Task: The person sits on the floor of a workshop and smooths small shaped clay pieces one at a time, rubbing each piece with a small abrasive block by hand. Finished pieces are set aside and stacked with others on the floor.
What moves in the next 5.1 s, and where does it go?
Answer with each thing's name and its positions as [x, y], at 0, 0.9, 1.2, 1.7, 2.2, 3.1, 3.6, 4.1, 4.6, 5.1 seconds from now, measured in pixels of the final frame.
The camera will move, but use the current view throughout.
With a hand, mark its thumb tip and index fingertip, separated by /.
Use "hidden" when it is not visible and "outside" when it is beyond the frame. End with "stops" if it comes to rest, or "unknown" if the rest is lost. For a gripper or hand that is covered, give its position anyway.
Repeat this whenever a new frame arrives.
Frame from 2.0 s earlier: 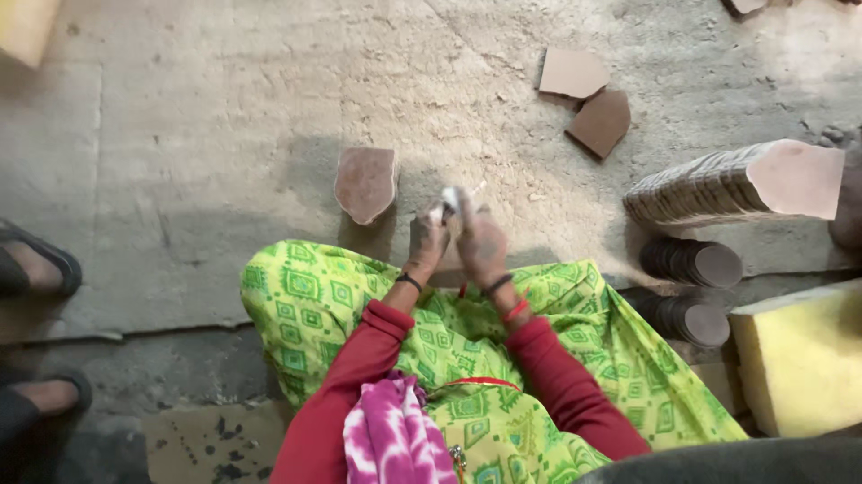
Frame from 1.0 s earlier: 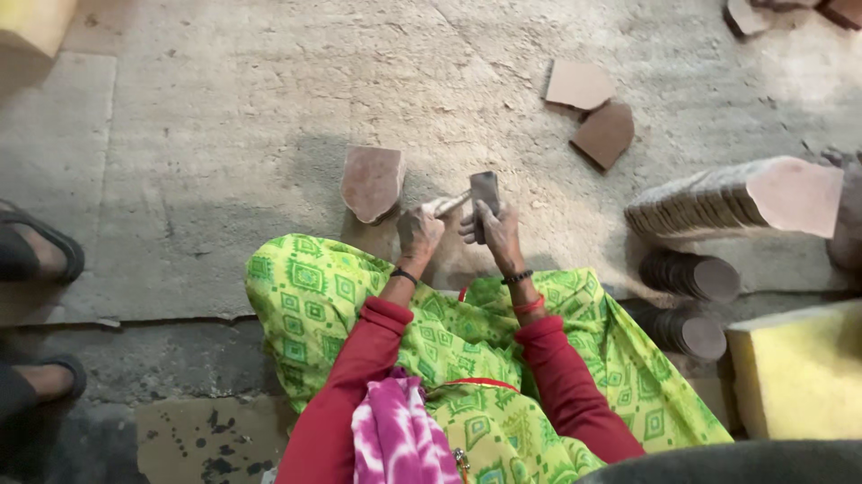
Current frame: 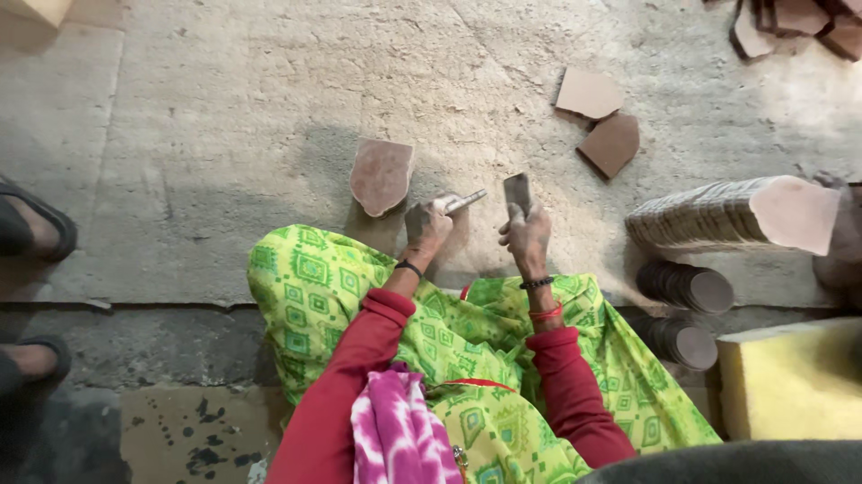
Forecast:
brown shield-shaped clay piece: [465, 202] [454, 197] [457, 193] [460, 194] [455, 202] [462, 201] [461, 205] [445, 215] [448, 209] [449, 203]
flat grey abrasive block: [519, 199] [474, 165] [482, 186] [486, 188] [458, 190] [466, 187] [472, 193] [449, 203] [441, 208] [442, 208]
left hand: [445, 202]/[458, 194] [450, 192]/[456, 187] [451, 186]/[458, 180] [450, 191]/[463, 181] [457, 196]/[459, 193] [477, 194]/[475, 192] [463, 204]/[467, 198] [456, 205]/[453, 204] [454, 205]/[455, 194] [453, 202]/[453, 201]
right hand: [508, 206]/[512, 201] [479, 179]/[482, 173] [483, 195]/[487, 192] [487, 195]/[483, 197] [470, 204]/[472, 171] [476, 204]/[471, 168] [472, 211]/[475, 178] [470, 226]/[467, 186] [467, 231]/[462, 190] [462, 228]/[462, 190]

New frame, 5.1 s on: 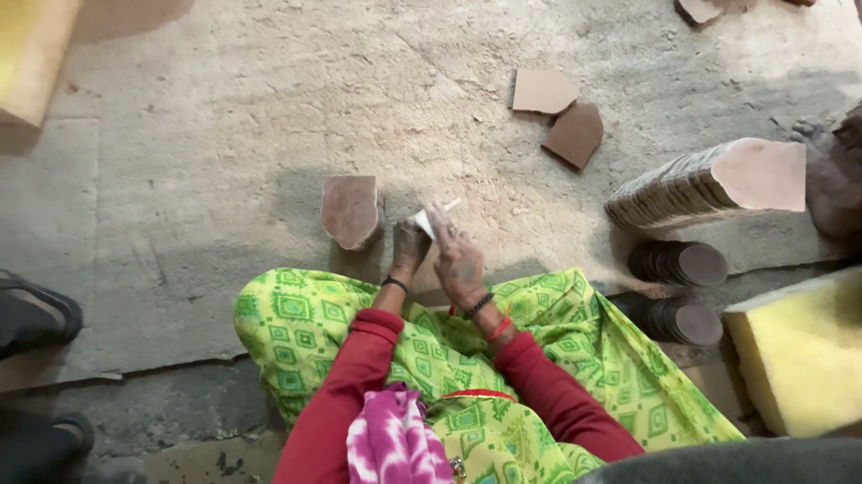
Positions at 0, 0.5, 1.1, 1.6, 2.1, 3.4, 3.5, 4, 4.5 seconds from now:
brown shield-shaped clay piece: [434, 218] [435, 217] [438, 219] [454, 204] [433, 233] [436, 217] [440, 220] [446, 219] [446, 226]
flat grey abrasive block: [426, 225] [438, 211] [430, 220] [479, 199] [429, 222] [436, 208] [438, 215] [465, 192] [456, 200]
left hand: [437, 216]/[437, 215] [439, 211]/[440, 210] [440, 214]/[441, 216] [459, 209]/[457, 195] [435, 223]/[433, 224] [440, 212]/[440, 209] [442, 211]/[442, 212] [447, 222]/[450, 207] [443, 228]/[447, 216]
right hand: [451, 241]/[441, 203] [452, 233]/[445, 196] [455, 241]/[437, 197] [476, 215]/[474, 190] [439, 239]/[432, 208] [446, 219]/[442, 195] [445, 220]/[442, 203] [464, 195]/[465, 201] [457, 213]/[455, 212]

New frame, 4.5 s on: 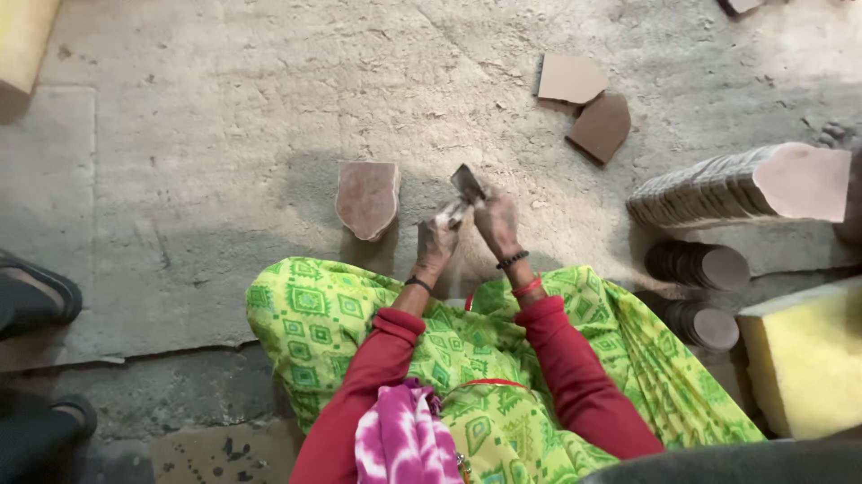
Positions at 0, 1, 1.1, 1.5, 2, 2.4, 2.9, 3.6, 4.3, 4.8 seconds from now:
flat grey abrasive block: [469, 186] [464, 199] [451, 211] [469, 191] [492, 186] [469, 195] [458, 180] [452, 196] [457, 180] [460, 182]
left hand: [455, 214]/[459, 202] [452, 211]/[457, 203] [450, 210]/[458, 204] [449, 209]/[456, 199] [443, 211]/[448, 202] [453, 205]/[453, 196] [460, 197]/[464, 192] [451, 202]/[455, 195] stops
right hand: [469, 199]/[467, 198] [467, 206]/[471, 184] [466, 211]/[469, 188] [464, 204]/[465, 195] [485, 187]/[482, 196] [474, 203]/[476, 182] [464, 193]/[467, 181] [468, 213]/[463, 178] [467, 191]/[467, 163] [465, 183]/[467, 178]

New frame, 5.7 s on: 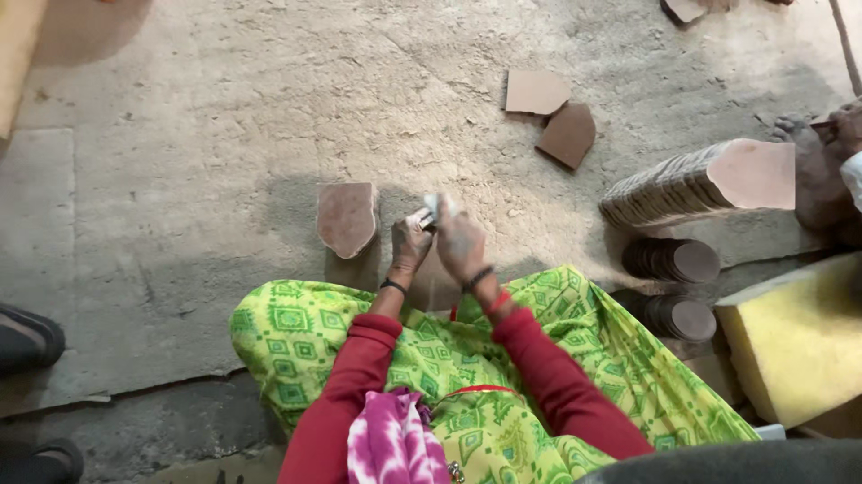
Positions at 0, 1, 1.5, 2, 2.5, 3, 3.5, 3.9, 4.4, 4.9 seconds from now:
brown shield-shaped clay piece: [427, 222] [423, 229] [418, 213] [434, 204] [447, 205] [432, 211] [352, 258] [323, 269] [188, 327] outside
flat grey abrasive block: [436, 207] [444, 218] [431, 205] [450, 186] [462, 193] [480, 193] [494, 128] outside [499, 180] [480, 192]
left hand: [435, 218]/[435, 216] [422, 230]/[432, 216] [423, 208]/[427, 191] [433, 201]/[437, 186] [446, 205]/[452, 188] [435, 202]/[433, 188] [329, 262]/[323, 234] [296, 275]/[291, 246] [139, 359]/[119, 317] outside
right hand: [444, 220]/[446, 192] [449, 228]/[451, 201] [440, 221]/[435, 185] [452, 194]/[440, 174] [453, 199]/[454, 190] [466, 200]/[460, 213] [478, 128]/[476, 137] outside [545, 180]/[509, 164] [516, 190]/[488, 155]

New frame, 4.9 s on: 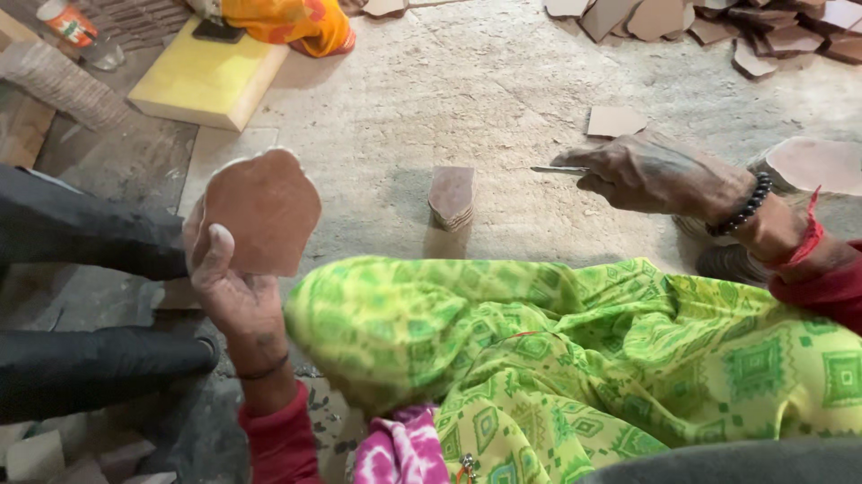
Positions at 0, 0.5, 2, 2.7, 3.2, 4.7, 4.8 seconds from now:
brown shield-shaped clay piece: [259, 215] [313, 189] [485, 164] [465, 165] [461, 203] [478, 209] [471, 209]
flat grey abrasive block: [562, 169] [555, 176] [568, 328] [588, 321] hidden [560, 271] [560, 268]
left hand: [214, 229]/[209, 187] [271, 178]/[280, 142] [462, 140]/[472, 123] [441, 143]/[452, 122] [445, 179]/[457, 163] [473, 186]/[480, 175] [466, 185]/[474, 174]
right hand: [591, 169]/[571, 140] [582, 171]/[568, 141] [581, 331]/[577, 326] [595, 330]/[598, 328] [549, 360]/[542, 338] [566, 289]/[563, 285] [565, 288]/[563, 283]

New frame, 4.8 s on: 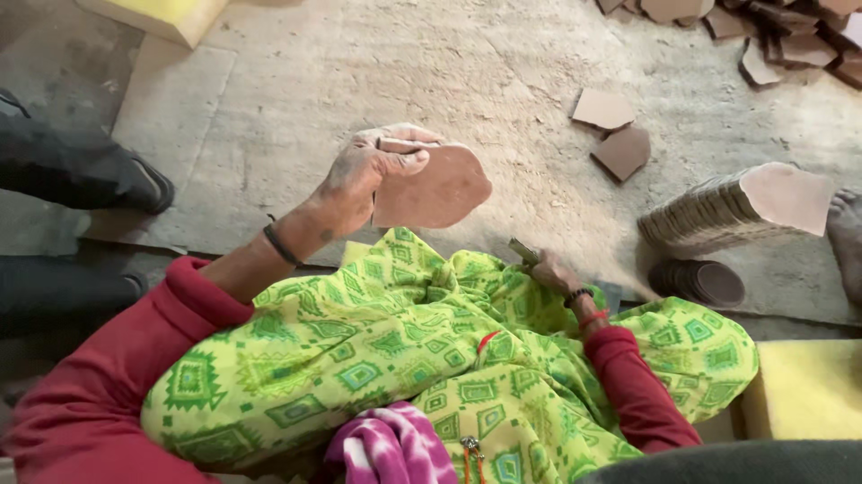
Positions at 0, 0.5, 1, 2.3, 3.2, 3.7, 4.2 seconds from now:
brown shield-shaped clay piece: [428, 184] [428, 187] [430, 197] [510, 234] [515, 245] [510, 238] [515, 230]
flat grey abrasive block: [525, 251] [510, 276] [489, 301] [534, 221] [537, 221] [537, 214] [544, 214]
left hand: [426, 157]/[437, 145] [426, 160]/[439, 149] [430, 176]/[443, 160] [517, 237]/[518, 226] [518, 241]/[523, 237] [511, 242]/[519, 234] [511, 233]/[519, 224]
right hand: [526, 272]/[526, 267] [518, 303]/[508, 293] [499, 312]/[479, 306] [529, 219]/[544, 215] [537, 217]/[539, 229] [532, 212]/[537, 224] [535, 212]/[539, 218]

